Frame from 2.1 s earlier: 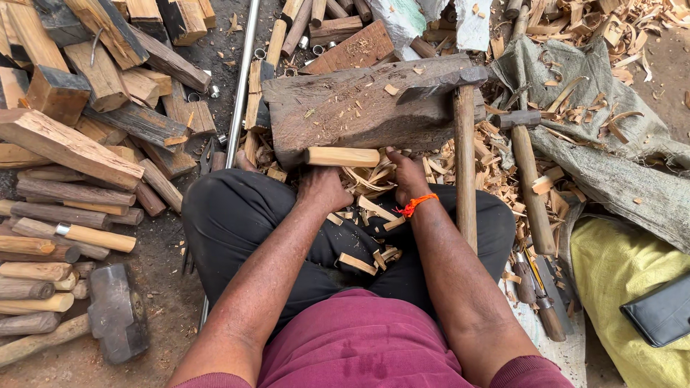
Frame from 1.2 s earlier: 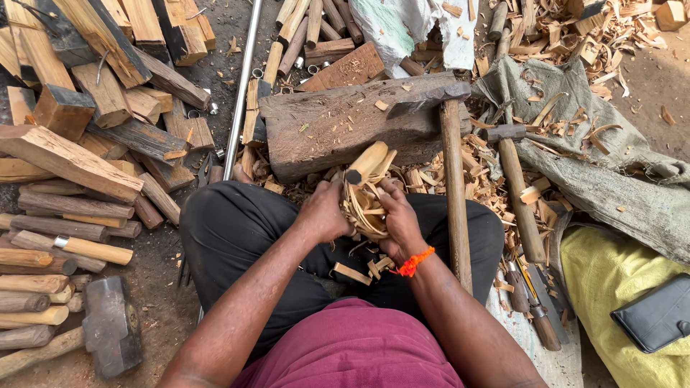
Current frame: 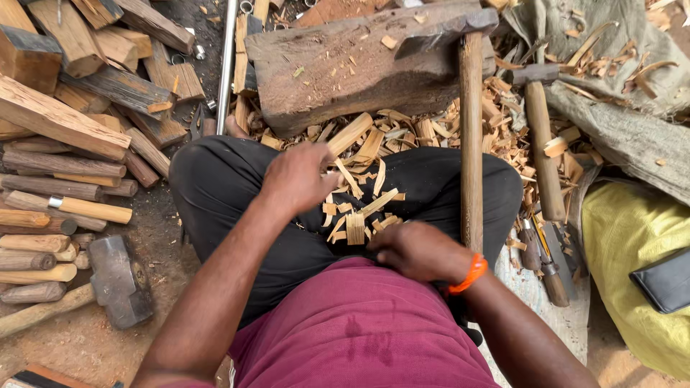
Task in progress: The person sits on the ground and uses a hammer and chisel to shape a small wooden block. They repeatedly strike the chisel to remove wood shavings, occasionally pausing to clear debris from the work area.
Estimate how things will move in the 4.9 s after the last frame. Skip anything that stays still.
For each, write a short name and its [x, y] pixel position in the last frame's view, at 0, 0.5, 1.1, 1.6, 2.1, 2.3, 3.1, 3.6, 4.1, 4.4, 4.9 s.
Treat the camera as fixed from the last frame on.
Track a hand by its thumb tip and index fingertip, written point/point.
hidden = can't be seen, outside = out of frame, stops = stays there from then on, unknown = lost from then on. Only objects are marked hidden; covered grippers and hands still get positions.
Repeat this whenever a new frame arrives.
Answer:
light wooden handle blank: [348, 135] [348, 135] [336, 140] [284, 59] [296, 76] stops
long-handled adze: [471, 124] [471, 124] [471, 124] [471, 124] [471, 124] [471, 124] [504, 122] [495, 128] [482, 141] stops
left hand: [340, 176]/[330, 164] [330, 176]/[334, 167] [329, 161]/[330, 124] [293, 99]/[273, 77] [302, 125]/[267, 93] [334, 174]/[319, 150] [383, 286]/[384, 274] [386, 293]/[388, 279] [368, 190]/[339, 139] [363, 180]/[346, 136] [379, 178]/[364, 130]
right hand: [380, 254]/[374, 241] [377, 238]/[359, 223] [386, 180]/[386, 147] [380, 190]/[379, 174] [380, 275]/[367, 266] [372, 266]/[366, 261] [512, 213]/[499, 166] [499, 221]/[479, 179] [446, 128]/[470, 137] [447, 134]/[461, 134] [437, 125]/[451, 129]

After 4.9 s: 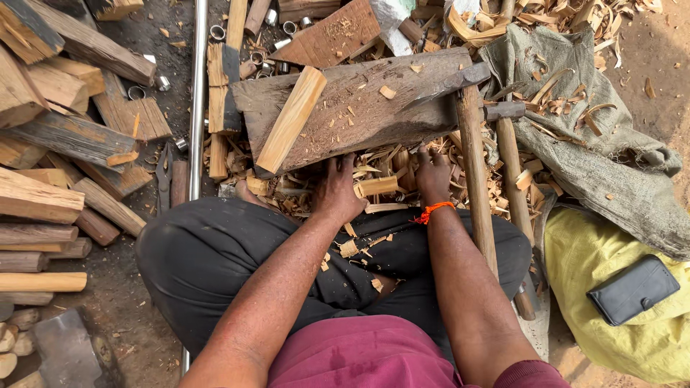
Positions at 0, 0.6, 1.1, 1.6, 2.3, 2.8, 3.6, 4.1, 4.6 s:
handful of wood shavings: [379, 181] [375, 184] outside hidden hidden hidden hidden hidden hidden
handful of small wood chips: hidden hidden hidden hidden [361, 181] [371, 172] [426, 159] hidden hidden
left hand: [363, 207]/[345, 154] [374, 212]/[365, 168] [663, 95]/[670, 8] [314, 239]/[323, 232] [333, 208]/[311, 178] [354, 206]/[326, 167] [421, 185]/[417, 114] [257, 118]/[238, 102] [216, 172]/[215, 165]
right hand: [419, 149]/[430, 150] [393, 165]/[381, 163] outside [344, 240]/[337, 224] [398, 182]/[409, 161] [382, 185]/[386, 170] [454, 153]/[438, 142] [355, 219]/[344, 194] [278, 215]/[247, 202]

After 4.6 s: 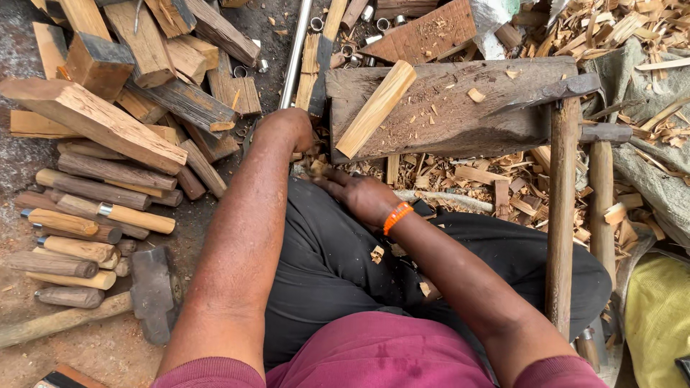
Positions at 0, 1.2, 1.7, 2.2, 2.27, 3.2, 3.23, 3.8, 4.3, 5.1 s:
short wooden stick: [542, 158] [542, 158] [542, 158] [542, 158] [542, 158] [542, 158] [542, 158] [542, 158] [573, 152] hidden
left hand: [298, 146]/[297, 140] [330, 116]/[315, 109] [334, 97]/[310, 88] [330, 92]/[307, 93] [329, 92]/[306, 92] [379, 90]/[375, 75] [412, 107]/[409, 95] [471, 191]/[456, 161] [494, 202]/[497, 169] [517, 206]/[512, 178]
right hand: [346, 194]/[320, 178] [391, 198]/[379, 177] [472, 207]/[475, 206] [419, 216]/[421, 218] [403, 221]/[397, 218] [568, 214]/[584, 175] [600, 213]/[621, 175] [585, 232]/[608, 177] [611, 161]/[610, 153] [606, 243]/[619, 197]

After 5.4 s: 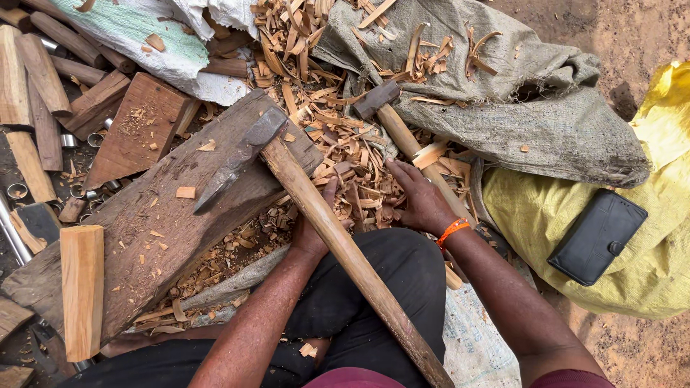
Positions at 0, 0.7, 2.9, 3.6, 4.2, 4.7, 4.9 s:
light wooden handle blank: [82, 292] [82, 292] [82, 292] [82, 292] [74, 234] [20, 246] [22, 256]
long-handled adze: [341, 242] [341, 242] [341, 242] [361, 236] [362, 201] [276, 232] [243, 270]
bunch of wood chips and scraps: [364, 194] [380, 74] hidden hidden hidden hidden hidden
left hand: [349, 225]/[333, 179] [365, 173]/[335, 122] [51, 363]/[47, 359] outside [37, 250]/[42, 184] outside outside
right hand: [389, 215]/[388, 159] [444, 107]/[450, 64] [435, 221]/[441, 183] [374, 319]/[385, 271] [355, 257]/[361, 193] [287, 293]/[257, 233] [255, 321]/[217, 275]

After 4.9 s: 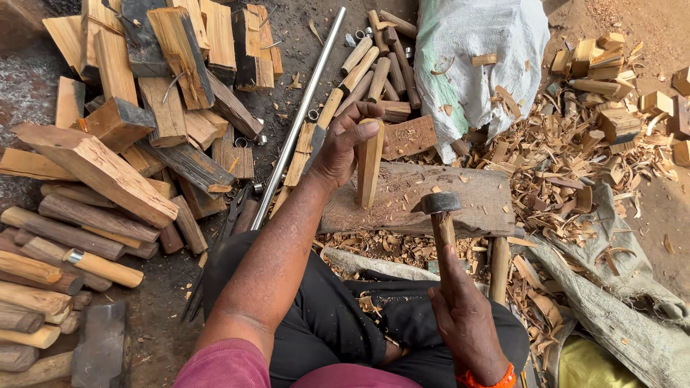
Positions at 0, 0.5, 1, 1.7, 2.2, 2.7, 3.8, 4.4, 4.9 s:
light wooden handle blank: [370, 164] [371, 169] [372, 176] [367, 179] [367, 182] [368, 186] [371, 175] [369, 167] [372, 163]
long-handled adze: [447, 253] [483, 238] [519, 226] [446, 218] [434, 221] [422, 225] [408, 246] [453, 227] [439, 244]
left hand: [373, 126]/[379, 115] [380, 133]/[389, 144] [384, 140]/[389, 150] [385, 138]/[387, 149] [387, 138]/[390, 149] [385, 138]/[389, 148] [380, 127]/[382, 138] stops
right hand: [432, 289]/[452, 244] [457, 275]/[496, 205] [482, 275]/[551, 194] [435, 254]/[464, 180] [420, 260]/[431, 192] [436, 264]/[458, 192] [400, 272]/[405, 212] [426, 268]/[449, 205] [421, 274]/[450, 214]

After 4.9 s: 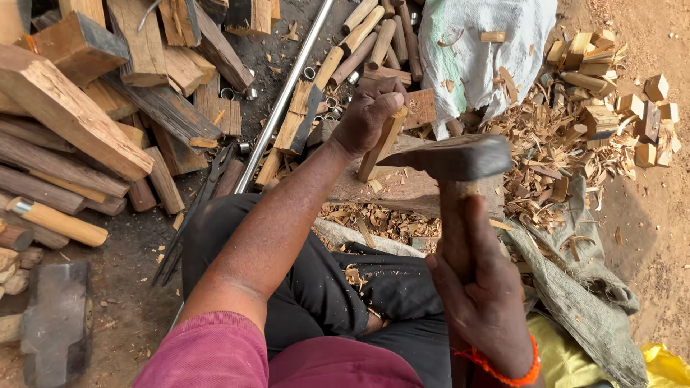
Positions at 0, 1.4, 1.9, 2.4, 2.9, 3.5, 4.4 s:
light wooden handle blank: [382, 143] [376, 161] [377, 159] [375, 156] [375, 154] stops
long-handled adze: [459, 235] [462, 213] [449, 219] [435, 219] [425, 222] [452, 219] [424, 227]
left hand: [397, 103]/[394, 117] [393, 118]/[399, 134] [394, 117]/[402, 131] [392, 114]/[399, 130] [392, 115]/[397, 128] [388, 112]/[394, 124] [382, 104]/[391, 118]
right hand: [434, 263]/[473, 205] [444, 237]/[491, 158] [429, 246]/[457, 171] [420, 243]/[446, 175] [414, 248]/[436, 180] [430, 255]/[460, 191] [403, 256]/[428, 194]

